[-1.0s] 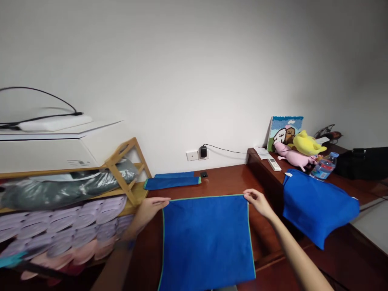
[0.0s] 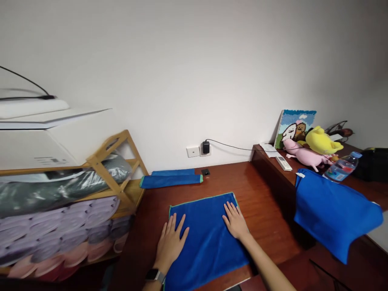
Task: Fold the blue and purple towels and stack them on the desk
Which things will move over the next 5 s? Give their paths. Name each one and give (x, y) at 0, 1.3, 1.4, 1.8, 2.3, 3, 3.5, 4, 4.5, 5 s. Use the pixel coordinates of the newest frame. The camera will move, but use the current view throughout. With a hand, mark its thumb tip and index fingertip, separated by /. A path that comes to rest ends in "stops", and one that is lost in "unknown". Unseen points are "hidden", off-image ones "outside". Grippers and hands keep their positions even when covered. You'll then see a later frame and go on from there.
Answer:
left hand: (187, 228)/(183, 214) (198, 220)/(197, 208) (194, 220)/(191, 207) (200, 238)/(202, 224) (188, 256)/(187, 239) (190, 248)/(189, 230) (186, 220)/(180, 208) (194, 241)/(192, 226) (188, 232)/(187, 218) (183, 218)/(181, 207)
right hand: (223, 216)/(223, 205) (206, 216)/(206, 204) (215, 212)/(216, 201) (210, 229)/(210, 215) (233, 233)/(234, 219) (222, 232)/(224, 217) (224, 205)/(227, 196) (212, 228)/(213, 215) (214, 219)/(217, 206) (220, 205)/(222, 196)

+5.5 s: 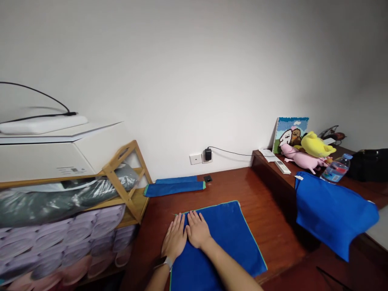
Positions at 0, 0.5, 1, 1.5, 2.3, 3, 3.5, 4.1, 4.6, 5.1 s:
left hand: (186, 227)/(184, 216) (187, 225)/(184, 214) (188, 225)/(185, 214) (197, 232)/(197, 219) (201, 255)/(200, 239) (211, 274)/(210, 253) (201, 283)/(194, 261) (206, 261)/(202, 242) (201, 243)/(198, 228) (194, 232)/(191, 219)
right hand: (189, 225)/(190, 212) (235, 207)/(236, 198) (213, 218)/(214, 207) (209, 227)/(209, 214) (206, 249)/(207, 231) (213, 261)/(213, 241) (244, 253)/(246, 236) (224, 246)/(226, 229) (218, 233)/(217, 220) (232, 217)/(234, 207)

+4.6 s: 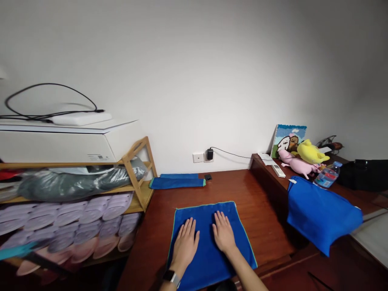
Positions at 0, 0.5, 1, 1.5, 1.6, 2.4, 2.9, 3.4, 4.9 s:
left hand: (197, 232)/(196, 220) (192, 223)/(190, 212) (187, 267)/(187, 247) (201, 232)/(202, 220) (201, 227)/(202, 215) (200, 252)/(202, 235) (198, 239)/(198, 225) (189, 223)/(187, 211) (178, 274)/(177, 251)
right hand: (213, 225)/(214, 214) (227, 213)/(230, 204) (226, 245)/(228, 230) (208, 225)/(208, 214) (207, 221)/(206, 211) (210, 250)/(211, 234) (223, 229)/(225, 217) (227, 210)/(228, 201) (236, 247)/(237, 232)

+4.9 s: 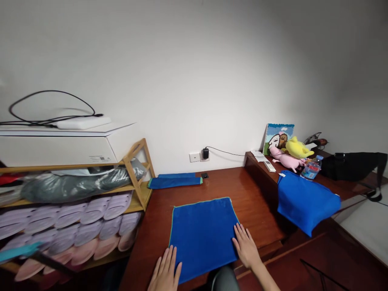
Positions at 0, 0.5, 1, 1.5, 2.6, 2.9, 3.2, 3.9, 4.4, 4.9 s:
left hand: (179, 263)/(178, 244) (192, 216)/(191, 206) (192, 217)/(192, 207) (194, 216)/(192, 206) (196, 241)/(196, 228) (196, 241)/(196, 227) (189, 234)/(187, 223) (192, 213)/(191, 204) (188, 224)/(187, 213) (188, 221)/(185, 211)
right hand: (232, 236)/(232, 223) (212, 207)/(214, 199) (208, 210)/(209, 200) (222, 205)/(223, 197) (208, 232)/(210, 220) (220, 228)/(221, 216) (225, 222)/(227, 212) (223, 203)/(225, 196) (203, 217)/(205, 207) (215, 210)/(216, 201)

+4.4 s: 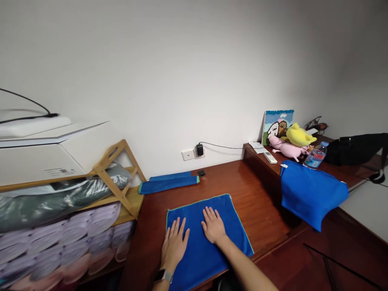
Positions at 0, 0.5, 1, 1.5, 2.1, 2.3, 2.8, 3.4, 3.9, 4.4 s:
small blue towel with green trim: (206, 240) (206, 240) (206, 240) (206, 240) (206, 240) (206, 240) (203, 241) (205, 234) (262, 211) (301, 183)
left hand: (187, 231)/(184, 219) (186, 228)/(183, 217) (187, 223)/(185, 212) (192, 251)/(193, 236) (192, 232)/(192, 220) (192, 221)/(190, 210) (169, 222)/(164, 216) (177, 208)/(173, 214) (225, 183)/(220, 181) (274, 149)/(271, 146)
right hand: (203, 221)/(204, 210) (215, 212)/(215, 202) (219, 206)/(221, 197) (203, 240)/(204, 225) (209, 221)/(208, 209) (205, 212)/(207, 202) (228, 199)/(229, 194) (226, 191)/(227, 198) (340, 209)/(329, 209) (372, 162)/(373, 164)

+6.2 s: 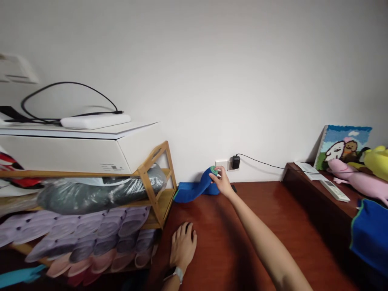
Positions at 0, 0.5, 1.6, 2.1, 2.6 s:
large blue towel with green trim: (196, 190) (200, 185) outside hidden outside
left hand: (192, 231)/(193, 224) (191, 231)/(193, 223) (179, 256)/(181, 255) unknown
right hand: (210, 174)/(215, 170) (202, 164)/(211, 153) unknown

